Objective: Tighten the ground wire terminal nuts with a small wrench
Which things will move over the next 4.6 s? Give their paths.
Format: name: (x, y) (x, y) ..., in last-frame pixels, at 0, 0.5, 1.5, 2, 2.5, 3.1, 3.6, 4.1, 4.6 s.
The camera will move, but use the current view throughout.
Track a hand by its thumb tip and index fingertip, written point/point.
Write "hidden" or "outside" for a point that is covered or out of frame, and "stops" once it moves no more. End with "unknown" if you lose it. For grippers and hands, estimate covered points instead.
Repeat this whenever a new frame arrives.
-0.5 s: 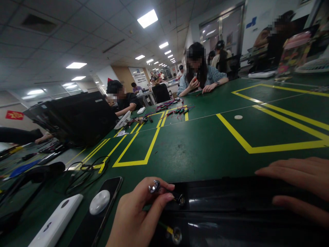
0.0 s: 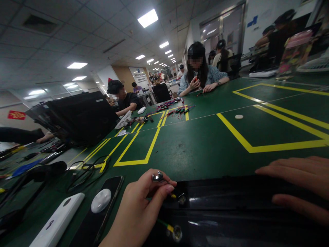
small silver wrench: (164, 184) (166, 181) (165, 193) (166, 189) (154, 180) (167, 195) (167, 194) (168, 188) (166, 185)
left hand: (168, 184)/(171, 185) (168, 181)/(169, 181) (168, 195)/(171, 192) (168, 189)/(171, 191) (154, 177)/(152, 176) (169, 195)/(168, 191) (169, 194)/(169, 190) (167, 189)/(169, 186) (166, 186)/(167, 184)

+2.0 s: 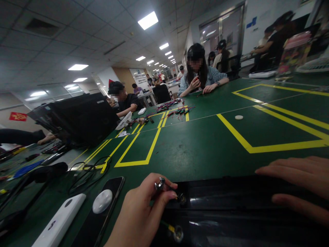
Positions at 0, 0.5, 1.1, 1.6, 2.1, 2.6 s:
small silver wrench: (167, 189) (155, 180) (167, 196) (168, 194) (168, 189) (166, 185)
left hand: (168, 189)/(172, 191) (155, 178)/(153, 177) (170, 195)/(169, 191) (170, 194)/(170, 191) (168, 190)/(170, 186) (167, 186)/(168, 184)

